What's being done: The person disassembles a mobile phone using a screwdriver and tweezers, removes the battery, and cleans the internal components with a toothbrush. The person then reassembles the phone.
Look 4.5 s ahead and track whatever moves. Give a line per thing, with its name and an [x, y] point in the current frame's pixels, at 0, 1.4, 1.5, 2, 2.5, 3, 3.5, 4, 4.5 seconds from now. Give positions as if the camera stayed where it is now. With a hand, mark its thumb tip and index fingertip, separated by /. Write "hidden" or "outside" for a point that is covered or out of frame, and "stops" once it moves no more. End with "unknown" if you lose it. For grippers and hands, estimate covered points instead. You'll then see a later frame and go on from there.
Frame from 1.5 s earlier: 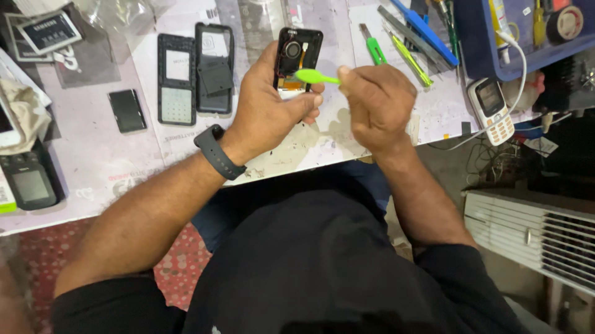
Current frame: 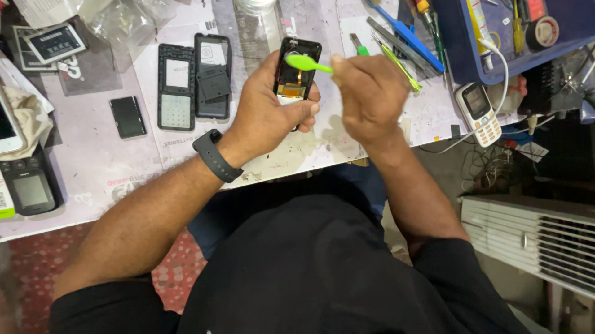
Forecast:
green and purple toothbrush: [350, 76] [352, 66] [344, 71] [361, 78] [339, 98] [334, 102] [337, 97] stops
left hand: [315, 105]/[308, 67] [315, 105]/[309, 67] [314, 105]/[308, 68] [313, 101]/[305, 67] [252, 64]/[305, 60] [258, 66]/[306, 60] stops
right hand: [337, 69]/[334, 57] [336, 61]/[330, 51] [338, 63]/[331, 51] [354, 76]/[348, 65] [331, 95]/[324, 86] [332, 94]/[323, 88] [327, 95]/[322, 85] stops

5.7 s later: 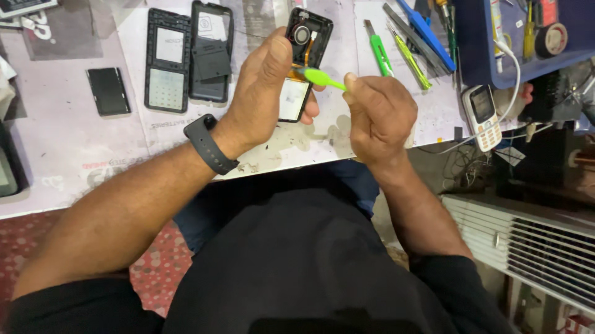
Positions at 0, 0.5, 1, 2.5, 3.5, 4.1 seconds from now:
opened black phone body: [301, 66] [304, 69] [305, 71] [306, 89] [306, 92] [320, 100]
green and purple toothbrush: [361, 93] [349, 102] [382, 84] [389, 104] [392, 112] [359, 149]
left hand: [276, 46]/[318, 52] [277, 48]/[319, 48] [276, 47]/[323, 37] [314, 79]/[320, 68] [297, 72]/[306, 74] [313, 83]/[313, 81]
right hand: [347, 94]/[344, 83] [348, 94]/[344, 87] [367, 83]/[370, 71] [381, 95]/[392, 88] [371, 106]/[382, 97] [327, 145]/[326, 132]

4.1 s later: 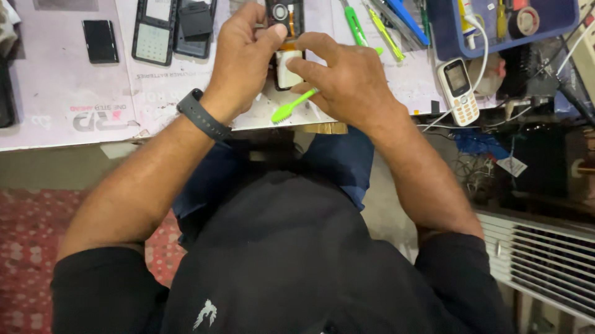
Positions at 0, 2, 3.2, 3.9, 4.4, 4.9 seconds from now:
opened black phone body: [288, 41] [249, 68] [270, 81] [268, 79] [275, 79] [277, 82]
green and purple toothbrush: [325, 86] outside [310, 88] [331, 48] [326, 39] [325, 43]
small black plastic inner cover: [195, 20] outside [270, 56] [269, 55] [275, 56] [277, 59]
left hand: [282, 29]/[283, 27] [243, 79]/[248, 50] [265, 79]/[278, 61] [260, 63]/[275, 60] [267, 65]/[274, 63] [275, 60]/[274, 70]
right hand: [297, 86]/[292, 64] outside [278, 84]/[267, 45] [291, 59]/[286, 40] [287, 57]/[289, 43] [285, 60]/[286, 48]

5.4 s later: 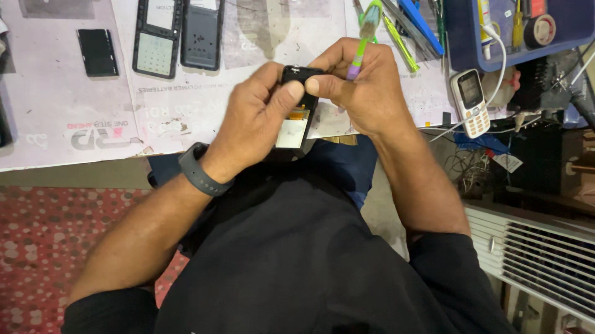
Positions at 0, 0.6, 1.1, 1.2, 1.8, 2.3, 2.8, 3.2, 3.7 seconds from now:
opened black phone body: [296, 107] [296, 104] [298, 96] [298, 95] [270, 88] [277, 98] [299, 91] [291, 82] [268, 83]
green and purple toothbrush: [356, 65] [355, 63] [354, 61] [354, 59] [410, 55] [432, 69] [405, 66] [396, 58] [396, 58]
small black plastic inner cover: [300, 85] [302, 81] [305, 74] [306, 71] [271, 62] [287, 74] [316, 75] [309, 65] [282, 64]
yellow-green tweezers: [400, 44] [400, 44] [400, 44] [400, 44] [400, 44] [400, 44] [400, 44] [400, 44] [411, 14]
left hand: [296, 86]/[296, 90] [298, 85]/[293, 84] [296, 85]/[295, 77] [296, 85]/[294, 80] [271, 58]/[275, 61] [289, 74]/[275, 82] [316, 83]/[296, 70] [310, 86]/[296, 67] [149, 18]/[128, 19]
right hand: [306, 83]/[314, 72] [310, 82]/[316, 68] [309, 83]/[313, 62] [309, 76]/[314, 60] [386, 55]/[384, 42] [420, 52]/[419, 50] [389, 61]/[413, 49] [414, 46]/[415, 36] [438, 23]/[436, 19]

